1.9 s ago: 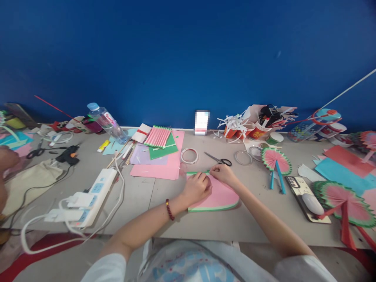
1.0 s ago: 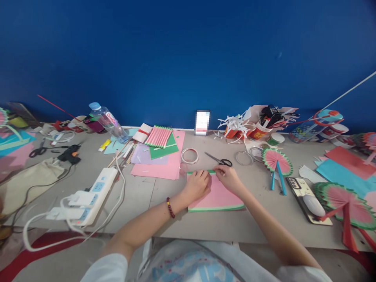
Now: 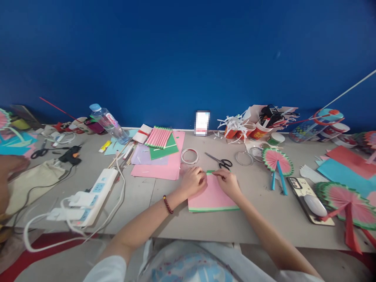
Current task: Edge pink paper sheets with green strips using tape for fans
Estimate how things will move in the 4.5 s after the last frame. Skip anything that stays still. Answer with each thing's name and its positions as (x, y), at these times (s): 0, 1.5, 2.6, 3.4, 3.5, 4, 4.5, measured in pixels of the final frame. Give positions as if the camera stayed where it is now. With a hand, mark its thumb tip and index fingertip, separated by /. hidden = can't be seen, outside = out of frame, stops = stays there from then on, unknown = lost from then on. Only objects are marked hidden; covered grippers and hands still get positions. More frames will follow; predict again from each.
pink paper sheet with green edges: (213, 193) (198, 206) stops
white tape roll: (189, 157) (204, 151) (206, 152) (210, 154) stops
black-handled scissors: (220, 161) (220, 163) (225, 175) (221, 174) stops
left hand: (204, 178)/(206, 178) (204, 161)/(203, 159) (200, 159)/(204, 155) (202, 161)/(207, 158) stops
right hand: (220, 175)/(212, 175) (226, 167)/(221, 162) (231, 177)/(223, 184) (226, 177)/(219, 182) stops

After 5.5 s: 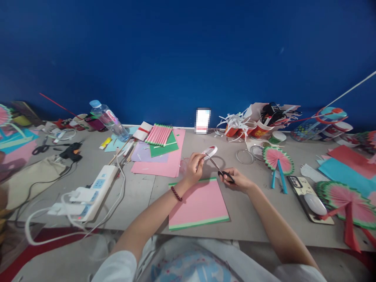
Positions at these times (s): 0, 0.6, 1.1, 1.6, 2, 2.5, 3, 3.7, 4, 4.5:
pink paper sheet with green edges: (197, 204) (197, 204) (197, 204) (197, 204) (197, 204) (197, 204) (197, 204) (197, 204) (197, 204) (204, 199)
white tape roll: (210, 152) (200, 152) (199, 154) stops
black-handled scissors: (220, 171) (219, 171) (218, 169) (217, 170) (218, 169) (226, 160) (221, 158) (224, 160) stops
left hand: (202, 159)/(207, 157) (203, 159)/(206, 157) (204, 157)/(204, 158) (203, 157)/(204, 159) (202, 157)/(204, 160) (203, 157)/(205, 157) (204, 160)/(208, 161) (207, 163)/(212, 163) (198, 154)/(205, 153) (207, 184)/(209, 184)
right hand: (223, 175)/(222, 181) (223, 178)/(221, 183) (216, 174)/(219, 179) (217, 174)/(221, 179) (216, 174)/(221, 178) (227, 164)/(229, 162) (222, 163)/(220, 162) (213, 163)/(215, 165) (209, 176)/(211, 177) (211, 182)/(211, 184)

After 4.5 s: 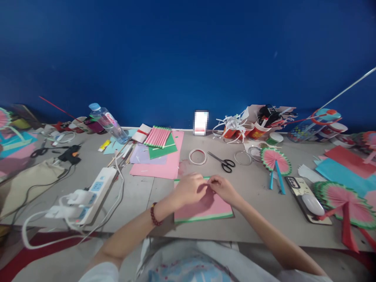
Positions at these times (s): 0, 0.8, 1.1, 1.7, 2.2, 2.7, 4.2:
pink paper sheet with green edges: (203, 201) (207, 195) stops
left hand: (205, 185)/(207, 185) (209, 193)/(208, 189) (209, 195)/(206, 185) (209, 195)/(207, 186) (209, 195)/(208, 183) (209, 195)/(209, 183) (205, 185)/(201, 174)
right hand: (210, 184)/(210, 186) (209, 173)/(208, 175) (209, 172)/(208, 174) (209, 172)/(208, 175) (208, 172)/(208, 176) (213, 177)/(206, 175) (208, 172)/(208, 173)

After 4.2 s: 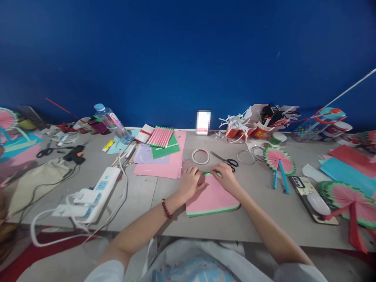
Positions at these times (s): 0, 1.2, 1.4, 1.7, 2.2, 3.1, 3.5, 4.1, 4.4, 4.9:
left hand: (208, 184)/(204, 173) (208, 184)/(202, 186) (208, 184)/(203, 186) (209, 183)/(202, 186) (205, 182)/(204, 183) (207, 182)/(197, 184) (205, 182)/(202, 184) (206, 181)/(207, 184) (206, 182)/(207, 184) (204, 181)/(207, 180)
right hand: (212, 171)/(211, 173) (212, 177)/(206, 173) (212, 180)/(206, 174) (215, 176)/(210, 172) (211, 180)/(206, 180) (209, 180)/(207, 183) (210, 178)/(206, 180) (210, 178)/(208, 180) (211, 178)/(210, 180) (213, 174)/(213, 176)

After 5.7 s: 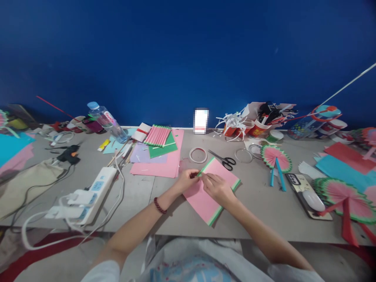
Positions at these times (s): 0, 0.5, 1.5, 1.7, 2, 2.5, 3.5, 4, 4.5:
pink paper sheet with green edges: (211, 192) (208, 197) (198, 196) stops
black-handled scissors: (223, 160) (223, 160) (223, 160) (223, 160) (223, 159) (225, 160) (214, 168) stops
left hand: (205, 177)/(203, 178) (202, 182)/(202, 183) (199, 179)/(206, 165) (202, 165)/(206, 156) (200, 162)/(201, 160) (198, 155)/(199, 156) stops
right hand: (206, 182)/(199, 179) (222, 165)/(220, 166) (216, 157)/(210, 158) (219, 156)/(214, 159) (225, 160)/(225, 160) (227, 165)/(230, 166) (220, 168)/(215, 175) stops

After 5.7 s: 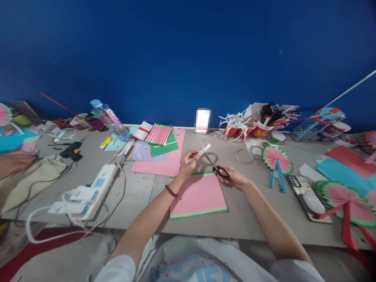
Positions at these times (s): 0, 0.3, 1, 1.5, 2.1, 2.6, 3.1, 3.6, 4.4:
white tape roll: (204, 150) (204, 150) (205, 148) (205, 149) (206, 151) (202, 149) (194, 147) (192, 145) (196, 146)
black-handled scissors: (215, 167) (215, 167) (215, 167) (215, 167) (222, 170) (220, 175) (216, 169) (213, 162) (214, 168)
right hand: (219, 171)/(216, 174) (219, 171)/(216, 174) (218, 170)/(216, 173) (219, 171)/(217, 174) (227, 172)/(220, 179) (226, 176)/(216, 184) (220, 171)/(218, 176) (213, 170)/(218, 166) (213, 174)/(216, 175)

